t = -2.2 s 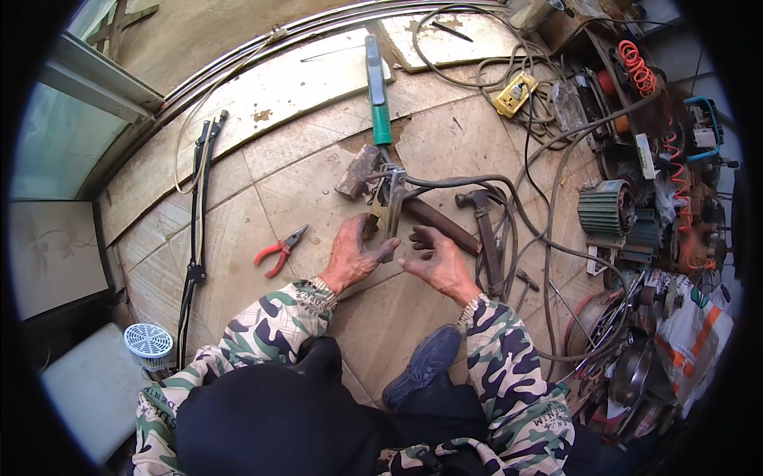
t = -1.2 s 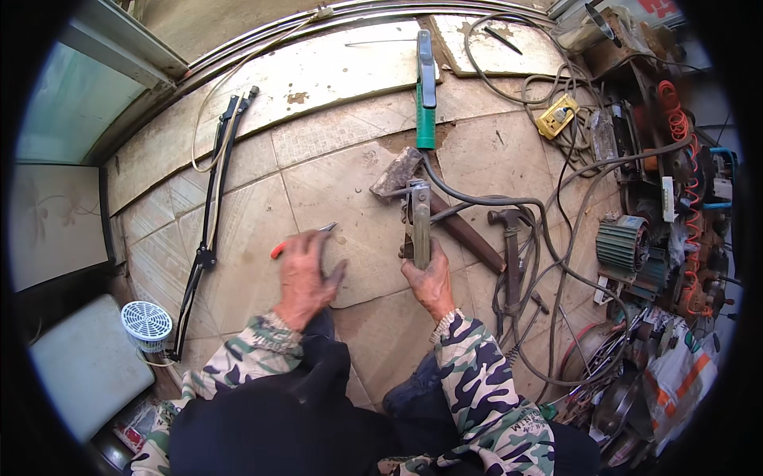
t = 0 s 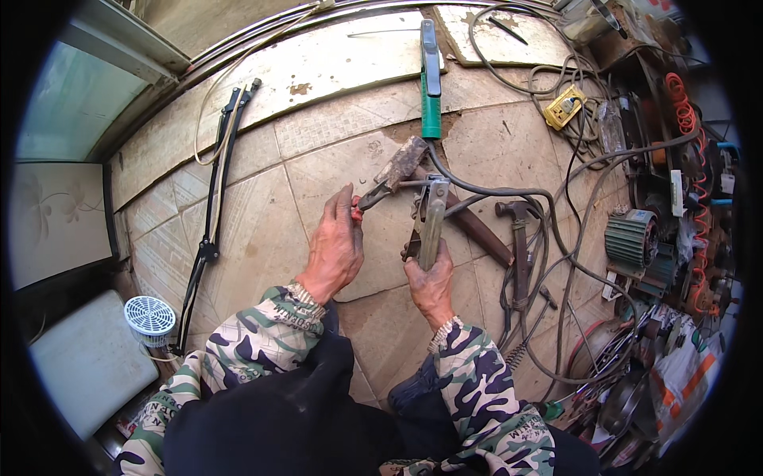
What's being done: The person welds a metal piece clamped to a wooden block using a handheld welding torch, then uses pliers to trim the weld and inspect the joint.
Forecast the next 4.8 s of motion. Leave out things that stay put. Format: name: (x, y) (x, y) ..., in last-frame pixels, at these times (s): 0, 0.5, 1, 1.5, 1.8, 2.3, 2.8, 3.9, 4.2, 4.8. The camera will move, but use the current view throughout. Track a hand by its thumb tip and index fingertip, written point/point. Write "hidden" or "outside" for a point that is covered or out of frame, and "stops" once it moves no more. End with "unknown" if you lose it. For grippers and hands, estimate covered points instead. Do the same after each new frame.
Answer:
red-handled needle-nose pliers: (364, 203) (378, 202) (385, 211) (382, 214) (382, 215) (379, 222) (372, 223) (362, 224) (361, 225) (368, 213)
left hand: (351, 223)/(348, 185) (372, 216)/(368, 191) (384, 219)/(375, 208) (386, 221)/(375, 216) (386, 225)/(373, 228) (384, 236)/(370, 238) (379, 238)/(360, 245) (372, 237)/(358, 259) (372, 239)/(360, 259) (368, 230)/(359, 201)
right hand: (410, 258)/(417, 243) (408, 259)/(417, 244) (408, 259)/(418, 244) (412, 255)/(419, 245) (412, 253)/(420, 245) (413, 255)/(422, 243) (414, 255)/(425, 241) (413, 258)/(432, 239) (413, 257)/(433, 238) (413, 248)/(419, 245)

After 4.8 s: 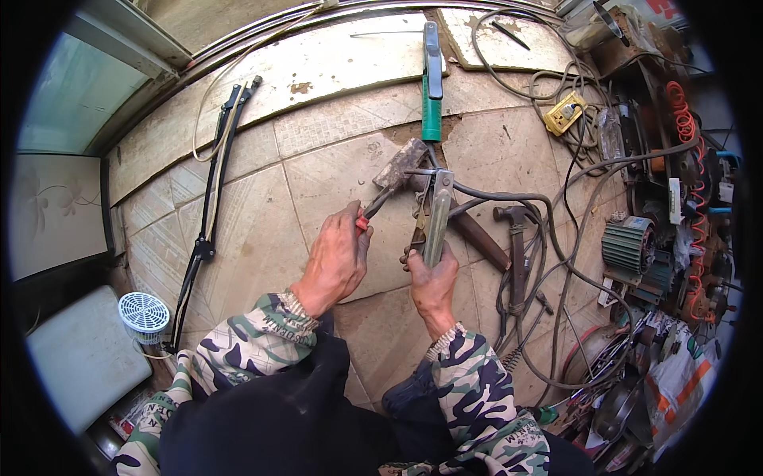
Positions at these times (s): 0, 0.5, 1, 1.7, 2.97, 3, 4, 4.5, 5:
red-handled needle-nose pliers: (367, 214) (375, 200) (379, 198) (383, 207) (380, 212) (379, 212) (372, 215) stops
metal welding ground clamp: (436, 217) (435, 219) (433, 221) (436, 222) (439, 227) (438, 227) (430, 233) stops
left hand: (366, 232)/(358, 202) (370, 216)/(362, 185) (377, 213)/(371, 186) (385, 215)/(374, 202) (378, 218)/(373, 206) (376, 219)/(372, 206) (367, 219)/(366, 206) stops

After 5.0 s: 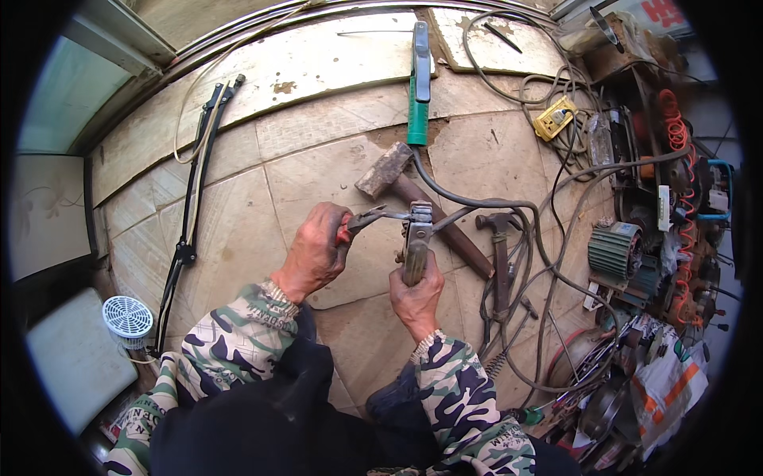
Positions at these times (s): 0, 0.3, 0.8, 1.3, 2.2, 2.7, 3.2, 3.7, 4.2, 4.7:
metal welding ground clamp: (417, 242) (412, 241) (408, 244) (410, 245) (401, 243) (410, 244) stops
green welding electrode holder with rod: (420, 84) (420, 84) (420, 84) (420, 84) (693, 161) (657, 298) (567, 297) (539, 290) (535, 290) (533, 288)
left hand: (347, 230)/(347, 218) (345, 230)/(345, 218) (348, 235)/(341, 224) (345, 238)/(344, 225) (345, 239)/(344, 230) (342, 242)/(340, 233) stops
right hand: (398, 268)/(407, 250) (386, 264)/(402, 249) (385, 267)/(407, 253) (438, 120)/(456, 120) (682, 176)/(673, 164) (609, 332)/(619, 299) (549, 333)/(552, 306) (539, 333)/(536, 302) stops

